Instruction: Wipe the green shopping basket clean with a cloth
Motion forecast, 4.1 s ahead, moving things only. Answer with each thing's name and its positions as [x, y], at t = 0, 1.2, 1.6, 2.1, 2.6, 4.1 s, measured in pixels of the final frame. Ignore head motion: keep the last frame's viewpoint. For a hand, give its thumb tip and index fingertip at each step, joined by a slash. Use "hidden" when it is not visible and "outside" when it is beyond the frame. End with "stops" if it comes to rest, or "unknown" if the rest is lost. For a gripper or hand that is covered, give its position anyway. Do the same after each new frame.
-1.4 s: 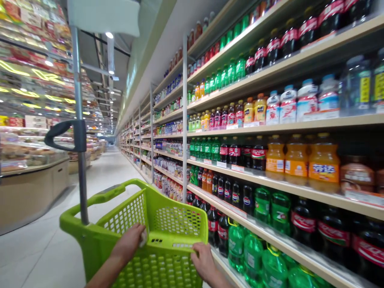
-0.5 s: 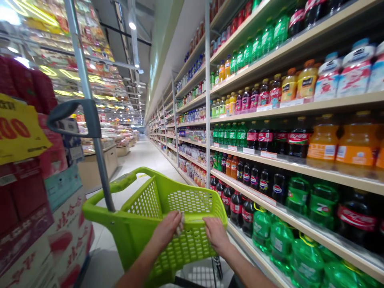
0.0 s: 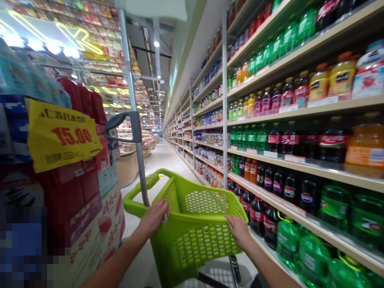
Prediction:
green shopping basket cart: [191, 220] [192, 213] [194, 216] [192, 214] [194, 211] [195, 216]
small white cloth: [166, 214] hidden hidden hidden [212, 203] [242, 209]
left hand: [164, 211]/[169, 209] [182, 214]/[191, 210] [190, 217]/[196, 212] [177, 211]/[183, 206] [192, 207]/[193, 196] [178, 210]/[178, 212]
right hand: [228, 222]/[223, 217] [230, 221]/[224, 216] [231, 223]/[224, 216] [226, 228]/[221, 213] [215, 209]/[210, 193] [249, 217]/[243, 210]

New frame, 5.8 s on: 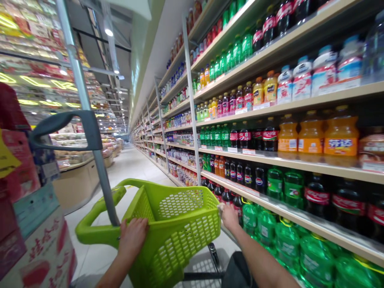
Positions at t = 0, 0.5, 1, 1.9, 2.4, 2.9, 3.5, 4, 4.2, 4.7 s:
small white cloth: [220, 208] [190, 219] [211, 200] [214, 212] [205, 211] [216, 211] [203, 211] [219, 208] [205, 213] [203, 211]
right hand: [220, 209]/[216, 209] [195, 218]/[190, 216] [217, 199]/[215, 194] [217, 215]/[211, 209] [208, 215]/[201, 209] [219, 212]/[214, 211] [206, 214]/[203, 209] [220, 210]/[213, 209] [198, 219]/[191, 218] [207, 211]/[202, 209]

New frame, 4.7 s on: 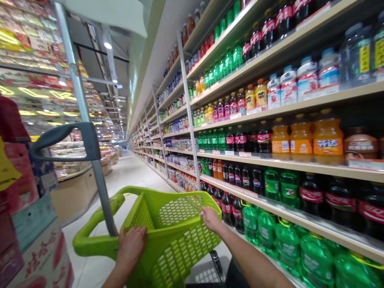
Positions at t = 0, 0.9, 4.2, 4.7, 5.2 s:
small white cloth: [202, 214] [216, 213] hidden [195, 214] [213, 209]
left hand: [143, 233]/[146, 237] [143, 232]/[146, 237] [143, 233]/[150, 228] [143, 233]/[149, 228] [143, 235]/[150, 230]
right hand: [206, 214]/[201, 212] [217, 215]/[212, 217] unknown

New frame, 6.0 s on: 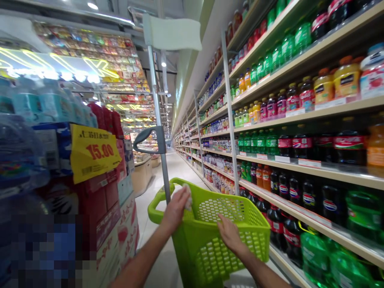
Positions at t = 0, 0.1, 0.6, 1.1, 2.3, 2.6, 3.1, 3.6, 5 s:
green shopping basket cart: [210, 226] [212, 226] [215, 227] [218, 226] [219, 223] [219, 221] [219, 221] [219, 227] [213, 224]
small white cloth: [187, 197] [170, 168] [173, 184] [195, 201] [229, 249] [234, 233] [220, 229] [228, 235] [256, 238]
left hand: [183, 199]/[190, 189] [170, 177]/[175, 168] [173, 191]/[181, 186] [190, 223]/[198, 218] [226, 251]/[236, 247] [230, 239]/[231, 223] [223, 241]/[225, 219] [202, 232]/[209, 215] [198, 234]/[204, 214]
right hand: [218, 223]/[215, 215] [222, 229]/[219, 220] [226, 231]/[221, 225] [235, 229]/[227, 225] [249, 236]/[243, 225] [234, 235]/[226, 227] [221, 238]/[220, 218] [229, 250]/[222, 244] [261, 245]/[250, 236]

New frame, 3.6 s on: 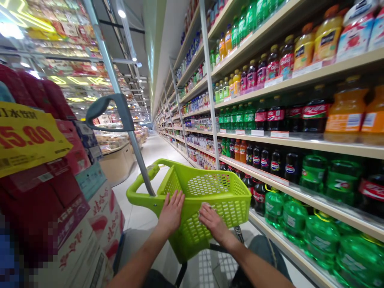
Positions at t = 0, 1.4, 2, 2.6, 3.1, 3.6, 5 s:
small white cloth: [204, 208] [229, 206] [238, 199] [197, 199] [183, 217] [164, 231] [191, 199]
left hand: [178, 211]/[185, 194] [174, 213]/[180, 194] [175, 213]/[181, 194] [166, 223]/[176, 205] [146, 239]/[158, 217] [126, 236]/[139, 211] [153, 198]/[150, 196]
right hand: [204, 220]/[198, 217] [233, 210]/[224, 205] [244, 206]/[235, 194] [203, 210]/[194, 205] [184, 222]/[177, 219] [158, 233]/[154, 232] [200, 199]/[189, 191]

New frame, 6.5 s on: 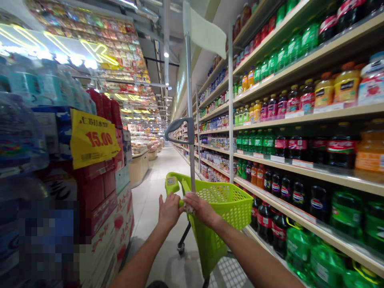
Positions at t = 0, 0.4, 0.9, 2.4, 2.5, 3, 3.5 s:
small white cloth: [187, 204] [210, 202] [205, 201] [177, 191] [199, 191] [199, 192] [204, 191]
left hand: [181, 205]/[181, 202] [189, 202]/[190, 190] [187, 205]/[190, 192] [179, 196]/[182, 188] [195, 197]/[199, 190] [194, 197]/[198, 190] [199, 196]/[204, 190]
right hand: [190, 205]/[183, 199] [211, 203]/[207, 197] [210, 202]/[201, 196] [221, 196]/[217, 198] [221, 196]/[217, 198] [225, 196]/[220, 198] [228, 196]/[222, 198]

